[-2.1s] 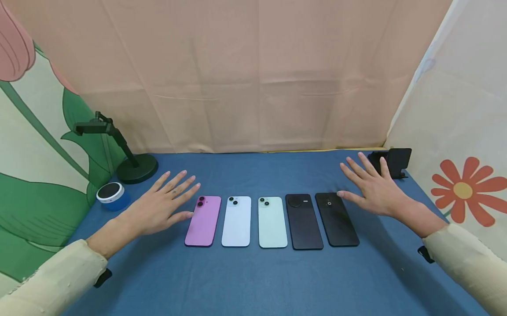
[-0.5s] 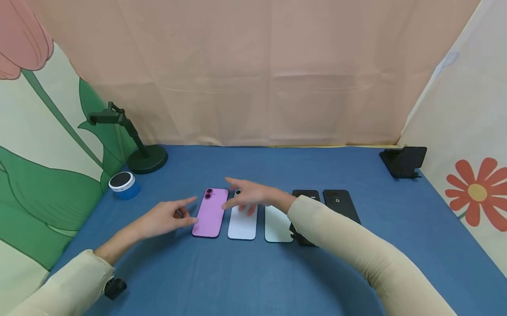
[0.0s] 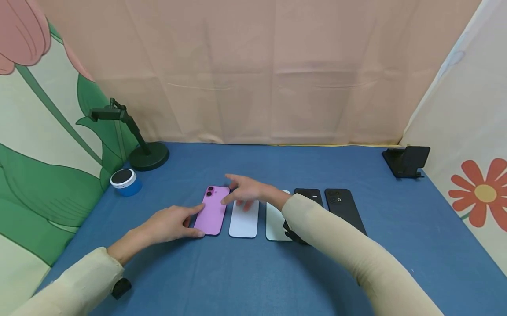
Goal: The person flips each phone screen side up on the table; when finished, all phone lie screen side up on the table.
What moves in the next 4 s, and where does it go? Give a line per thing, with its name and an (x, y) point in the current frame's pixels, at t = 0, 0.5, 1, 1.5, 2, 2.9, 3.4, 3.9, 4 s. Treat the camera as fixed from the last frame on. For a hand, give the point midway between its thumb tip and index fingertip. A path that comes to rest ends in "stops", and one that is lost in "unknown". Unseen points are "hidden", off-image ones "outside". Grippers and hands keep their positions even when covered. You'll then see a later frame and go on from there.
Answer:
pink phone: (212, 211) (211, 210) (211, 210) (210, 208) (212, 208) (214, 206) (214, 204) (213, 201) (212, 199)
left hand: (201, 220) (202, 220) (201, 220) (200, 219) (202, 218) (216, 219) (217, 220) (212, 214) (208, 210)

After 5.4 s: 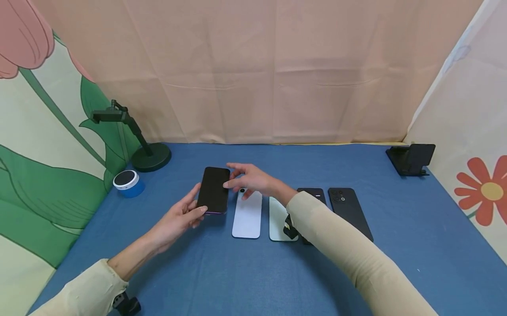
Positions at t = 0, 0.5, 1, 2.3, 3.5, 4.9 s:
pink phone: (213, 190) (213, 195) (213, 198) (210, 211) (210, 213) (213, 203)
left hand: (202, 194) (202, 199) (199, 203) (199, 214) (200, 224) (238, 223)
right hand: (221, 174) (220, 180) (219, 183) (217, 196) (217, 195) (252, 187)

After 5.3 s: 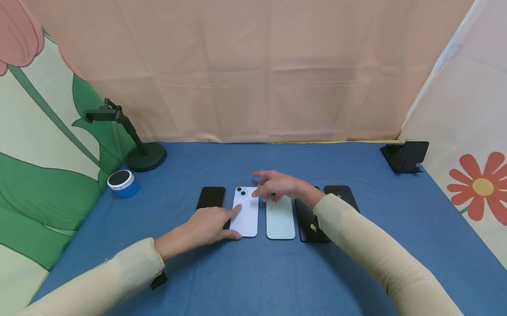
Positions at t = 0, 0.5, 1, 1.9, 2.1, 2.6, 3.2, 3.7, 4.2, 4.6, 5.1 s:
pale blue phone: (245, 212) (245, 211) (246, 211) (246, 211) (246, 211) (246, 211) (246, 210) (246, 208) (245, 206) (243, 205) (238, 199)
left hand: (237, 223) (238, 222) (238, 222) (237, 222) (237, 222) (237, 222) (239, 220) (248, 222) (248, 221) (245, 217) (232, 207)
right hand: (249, 183) (248, 183) (248, 185) (247, 192) (247, 193) (248, 193) (249, 194) (247, 192) (246, 191) (244, 186) (251, 172)

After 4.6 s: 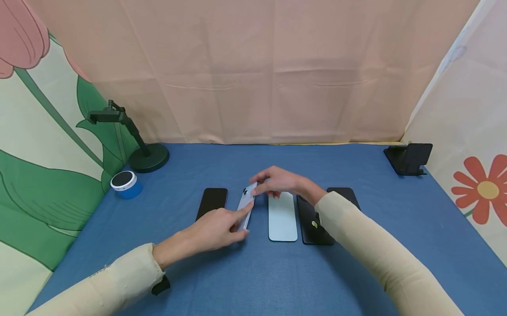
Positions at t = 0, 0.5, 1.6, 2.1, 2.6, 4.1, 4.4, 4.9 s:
pale blue phone: (246, 206) (241, 201) (238, 191) (241, 190) (244, 194) (243, 211) stops
left hand: (247, 219) (234, 209) (223, 197) (227, 197) (231, 201) (232, 217) stops
right hand: (247, 187) (254, 173) (251, 177) (247, 174) (248, 179) (246, 196) stops

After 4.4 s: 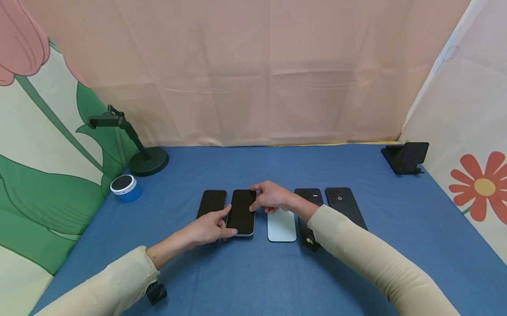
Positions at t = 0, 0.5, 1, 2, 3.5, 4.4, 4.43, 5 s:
left hand: (231, 218) (233, 219) (234, 225) (232, 227) (260, 218) (272, 228) stops
right hand: (246, 198) (246, 199) (247, 199) (244, 200) (273, 186) (280, 190) stops

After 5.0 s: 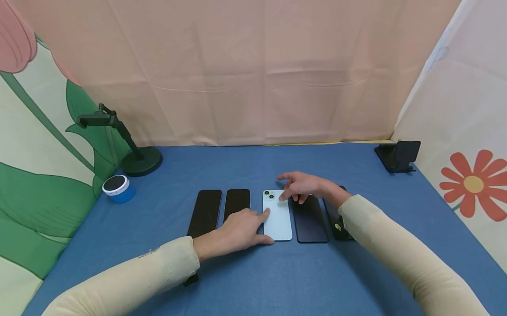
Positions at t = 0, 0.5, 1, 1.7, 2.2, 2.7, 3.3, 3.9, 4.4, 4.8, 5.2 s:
pale green phone: (277, 215) (276, 213) (277, 214) (276, 214) (275, 213) (275, 211) (274, 209) (273, 207) (269, 204) (265, 205) (262, 204)
left hand: (268, 226) (268, 226) (267, 226) (267, 226) (266, 226) (275, 222) (282, 221) (279, 217) (271, 214) (256, 207) (249, 204)
right hand: (274, 188) (274, 189) (276, 194) (276, 194) (275, 193) (273, 193) (271, 192) (271, 187) (273, 176) (276, 171) (276, 173)

